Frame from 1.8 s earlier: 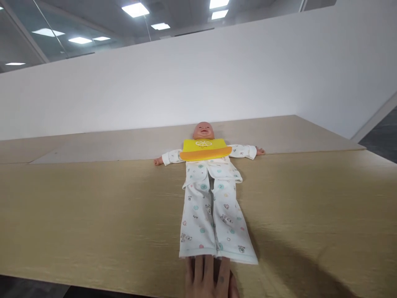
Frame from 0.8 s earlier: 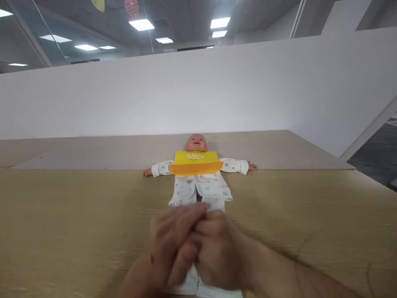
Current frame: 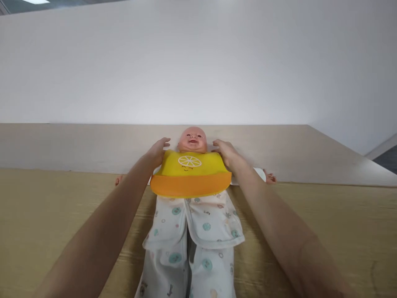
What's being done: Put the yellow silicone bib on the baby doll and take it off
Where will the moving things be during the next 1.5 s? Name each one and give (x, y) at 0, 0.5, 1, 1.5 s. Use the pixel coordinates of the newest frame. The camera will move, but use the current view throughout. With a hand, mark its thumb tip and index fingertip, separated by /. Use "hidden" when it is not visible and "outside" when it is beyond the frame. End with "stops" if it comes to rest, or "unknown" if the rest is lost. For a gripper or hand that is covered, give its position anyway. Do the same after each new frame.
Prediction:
yellow silicone bib with orange pocket: (191, 171) (193, 171) (189, 220) outside
baby doll in white pajamas: (190, 207) (192, 212) (191, 293) outside
left hand: (170, 141)/(171, 145) (175, 140)/(181, 144) (171, 165)/(177, 162) (164, 245)/(173, 207)
right hand: (213, 143)/(212, 145) (212, 146)/(208, 146) (219, 163)/(215, 160) (240, 234)/(233, 222)

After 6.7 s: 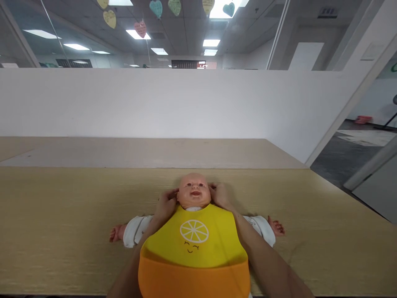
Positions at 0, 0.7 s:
baby doll in white pajamas: (194, 257) (193, 269)
right hand: (208, 187)/(207, 194) (187, 210)/(180, 211)

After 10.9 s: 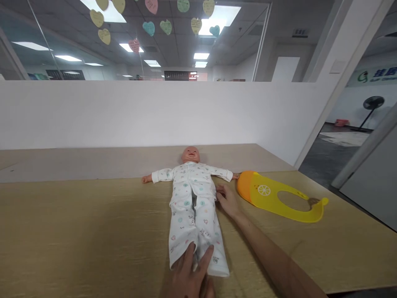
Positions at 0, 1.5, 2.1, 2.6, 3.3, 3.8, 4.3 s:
yellow silicone bib with orange pocket: (270, 194) (270, 194) (270, 194) (270, 194) (270, 193) (268, 194) (316, 251)
right hand: (218, 194)/(216, 187) (217, 195)/(214, 189) (217, 198)/(213, 191) (264, 223)/(259, 213) (305, 211)/(306, 204) (304, 202)/(302, 196) (321, 161)/(321, 149)

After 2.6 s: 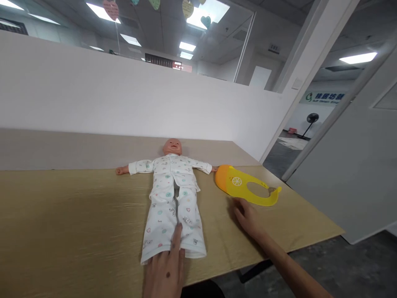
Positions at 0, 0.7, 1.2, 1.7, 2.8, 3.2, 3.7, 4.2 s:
yellow silicone bib with orange pocket: (243, 185) (241, 184) (240, 184) (277, 224) (250, 240) (201, 194) (179, 167) (174, 169)
left hand: (175, 251)/(178, 226) (181, 260)/(185, 237) unknown
right hand: (236, 209)/(232, 201) (266, 197)/(266, 192) (266, 190)/(265, 186) (288, 154)/(288, 145) (284, 167)/(281, 151) (229, 129)/(232, 117) (197, 127)/(196, 122) (188, 139)/(187, 133)

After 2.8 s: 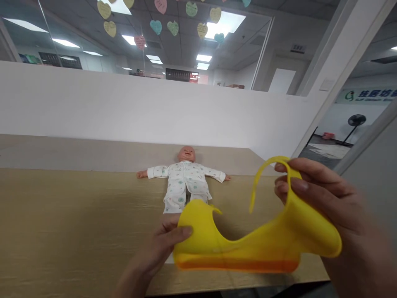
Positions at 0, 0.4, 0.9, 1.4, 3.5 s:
yellow silicone bib with orange pocket: (248, 248) (208, 201) (191, 173) (188, 174) (185, 178)
baby doll in white pajamas: (187, 183) (187, 183) (187, 183) (187, 183) (186, 196)
left hand: (193, 228)/(197, 230) (178, 171)/(182, 171) (179, 149)/(180, 149) (180, 148)/(179, 150) (180, 159)/(181, 157)
right hand: (285, 180)/(286, 164) (235, 140)/(239, 129) (209, 136)/(209, 132) (202, 147)/(201, 141) (189, 157)/(188, 156)

